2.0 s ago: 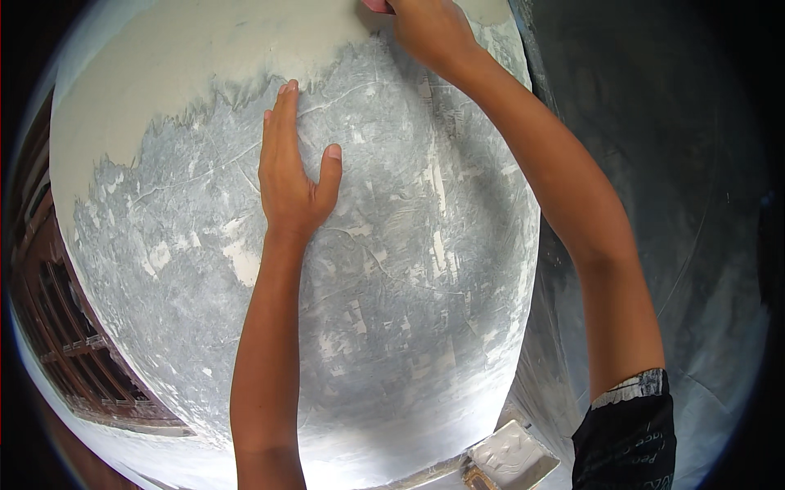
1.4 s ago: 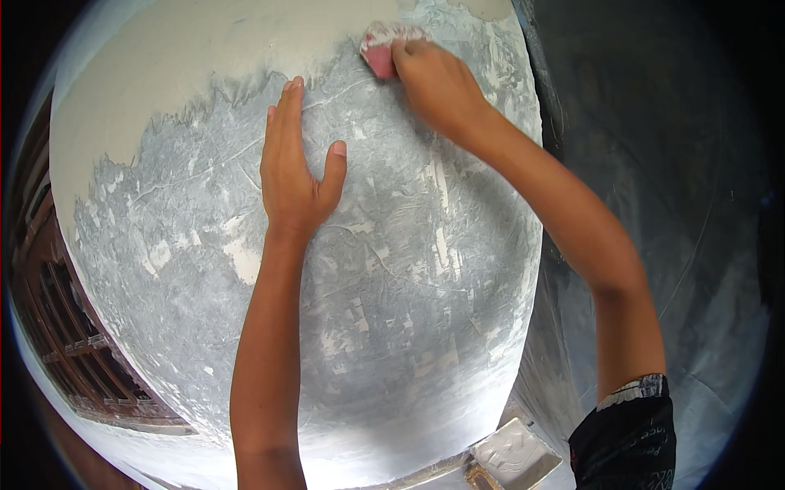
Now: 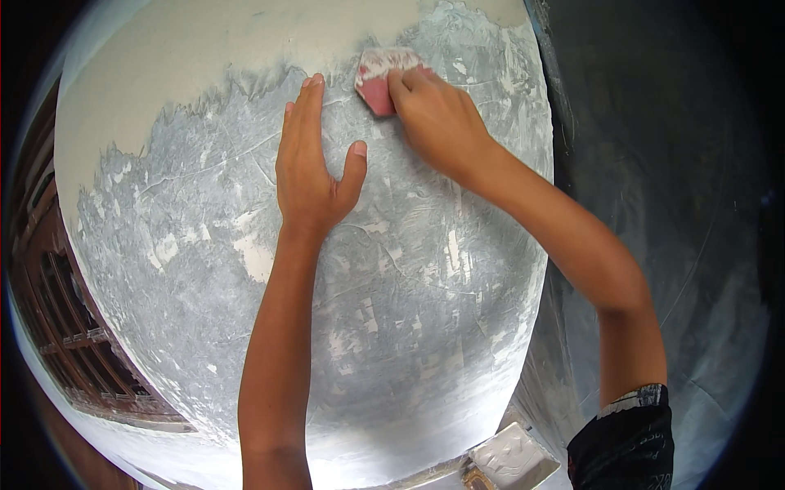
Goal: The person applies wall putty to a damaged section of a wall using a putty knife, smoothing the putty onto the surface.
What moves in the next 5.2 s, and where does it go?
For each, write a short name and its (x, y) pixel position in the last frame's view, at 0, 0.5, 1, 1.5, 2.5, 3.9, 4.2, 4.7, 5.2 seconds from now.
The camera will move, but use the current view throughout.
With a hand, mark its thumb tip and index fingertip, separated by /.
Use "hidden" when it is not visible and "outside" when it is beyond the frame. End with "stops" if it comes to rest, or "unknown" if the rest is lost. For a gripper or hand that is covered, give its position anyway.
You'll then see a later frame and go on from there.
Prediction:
pink plastic putty scraper: (385, 80) (374, 77) (400, 73) (409, 62) (400, 11) (408, 9) (398, 68) (382, 94) (382, 95)
right hand: (410, 93)/(401, 84) (408, 83)/(397, 69) (432, 85)/(420, 73) (436, 88)/(428, 73) (418, 40)/(416, 33) (429, 41)/(424, 31) (426, 81)/(417, 70) (414, 100)/(403, 85) (414, 106)/(401, 84)

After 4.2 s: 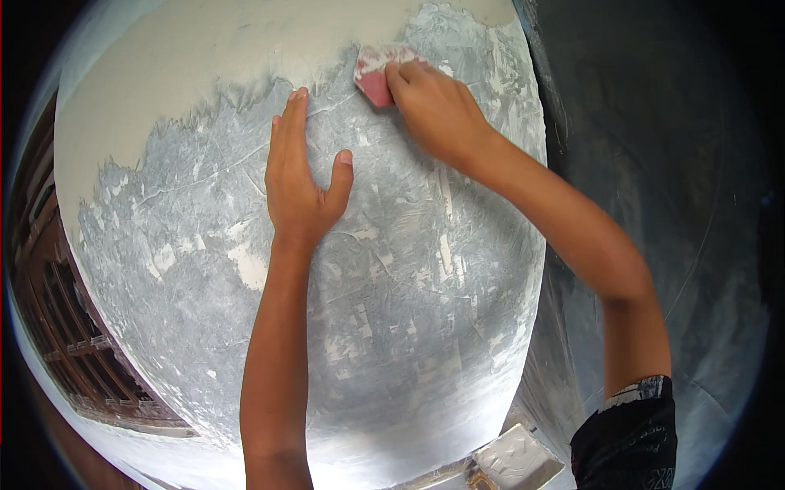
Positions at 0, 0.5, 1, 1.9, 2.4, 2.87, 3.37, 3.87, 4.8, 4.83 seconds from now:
pink plastic putty scraper: (383, 73) (367, 101) (366, 102) (371, 102) (386, 89) (373, 95) (367, 100) (405, 9) (399, 5) (402, 11)
right hand: (411, 85)/(401, 74) (399, 105)/(388, 91) (399, 111)/(385, 90) (398, 110)/(387, 93) (415, 100)/(404, 81) (399, 122)/(392, 109) (398, 115)/(390, 100) (426, 21)/(428, 18) (408, 28)/(404, 20) (413, 7)/(417, 6)

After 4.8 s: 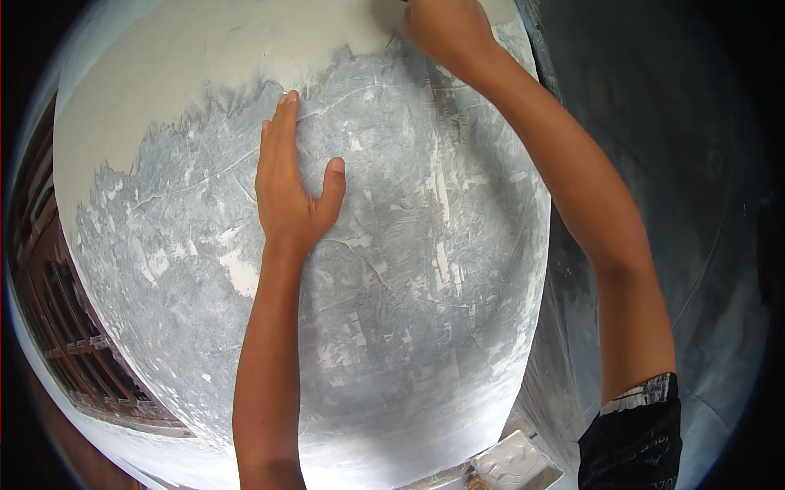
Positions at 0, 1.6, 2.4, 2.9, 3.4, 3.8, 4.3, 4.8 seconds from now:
pink plastic putty scraper: (386, 10) (480, 390) (521, 467) (505, 482) (492, 482) outside outside (498, 486)
left hand: (330, 154)/(295, 98) (407, 415)/(376, 378) (472, 484)/(452, 470) outside/(466, 488) outside outside outside outside
right hand: (398, 6)/(403, 5) (492, 390)/(479, 391) (525, 466)/(523, 467) (508, 482)/(510, 481) (495, 482)/(494, 480) outside/(501, 487) outside (503, 486)/(503, 484)

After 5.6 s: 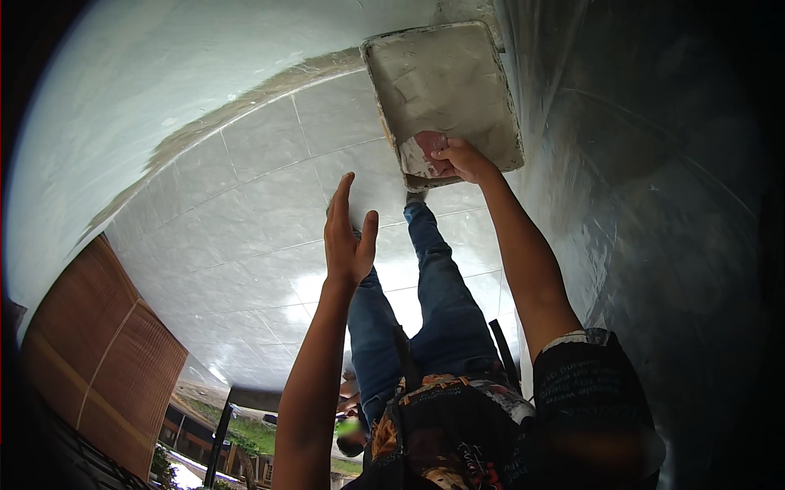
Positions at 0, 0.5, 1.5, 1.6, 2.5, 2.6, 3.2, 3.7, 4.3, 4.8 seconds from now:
left hand: (373, 211)/(348, 175) (332, 209)/(288, 145) unknown
right hand: (431, 152)/(427, 150) (452, 146)/(432, 132) unknown

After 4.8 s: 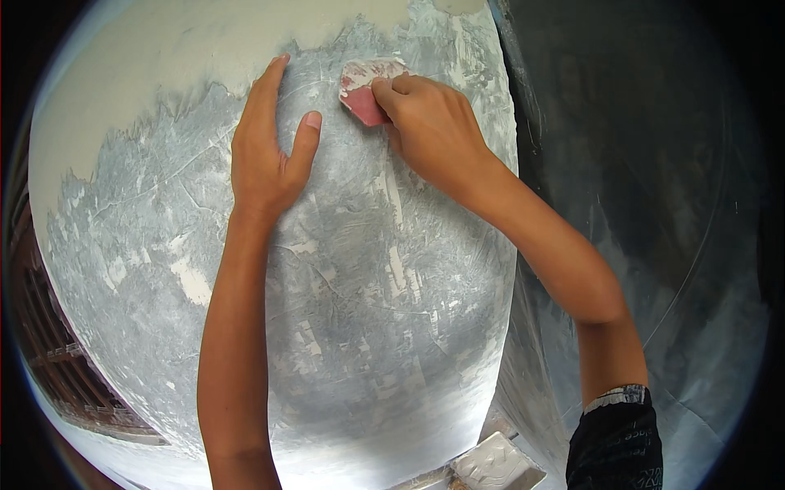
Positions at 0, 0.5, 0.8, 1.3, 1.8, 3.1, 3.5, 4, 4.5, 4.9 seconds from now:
pink plastic putty scraper: (370, 89) (350, 64) (371, 49) (378, 47) (351, 86) (391, 7) outside (410, 4) (392, 5) outside
right hand: (399, 93)/(393, 89) (380, 76)/(377, 70) (383, 74)/(378, 64) (399, 63)/(397, 54) (385, 93)/(376, 79) (399, 22)/(406, 25) (422, 14)/(417, 8) (424, 30)/(422, 21) (408, 21)/(415, 23) (402, 3)/(409, 4)

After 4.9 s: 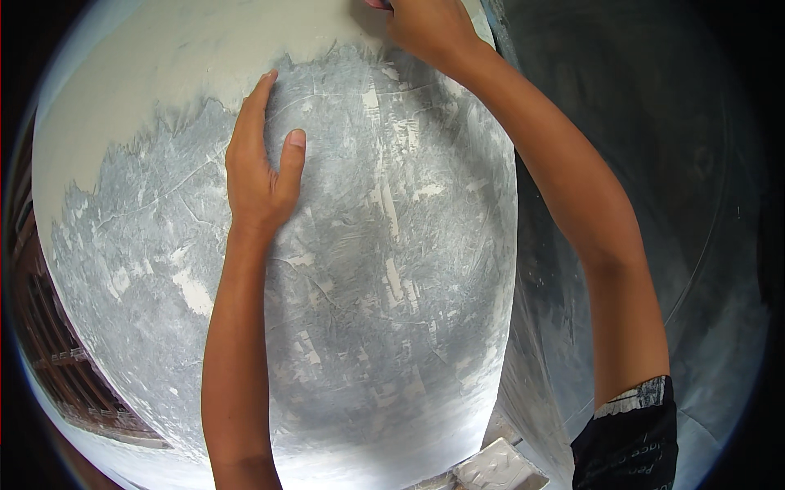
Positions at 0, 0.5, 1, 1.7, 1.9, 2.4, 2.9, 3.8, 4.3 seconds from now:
pink plastic putty scraper: (378, 2) (391, 6) (385, 8) (351, 116) (375, 12) (401, 3) (397, 5) (369, 6) (395, 11)
right hand: (380, 15)/(388, 14) (387, 11)/(410, 19) (397, 25)/(404, 23) (385, 124)/(372, 115) (400, 44)/(393, 32) (403, 12)/(412, 16) (414, 35)/(411, 30) (382, 30)/(386, 29) (410, 40)/(405, 37)

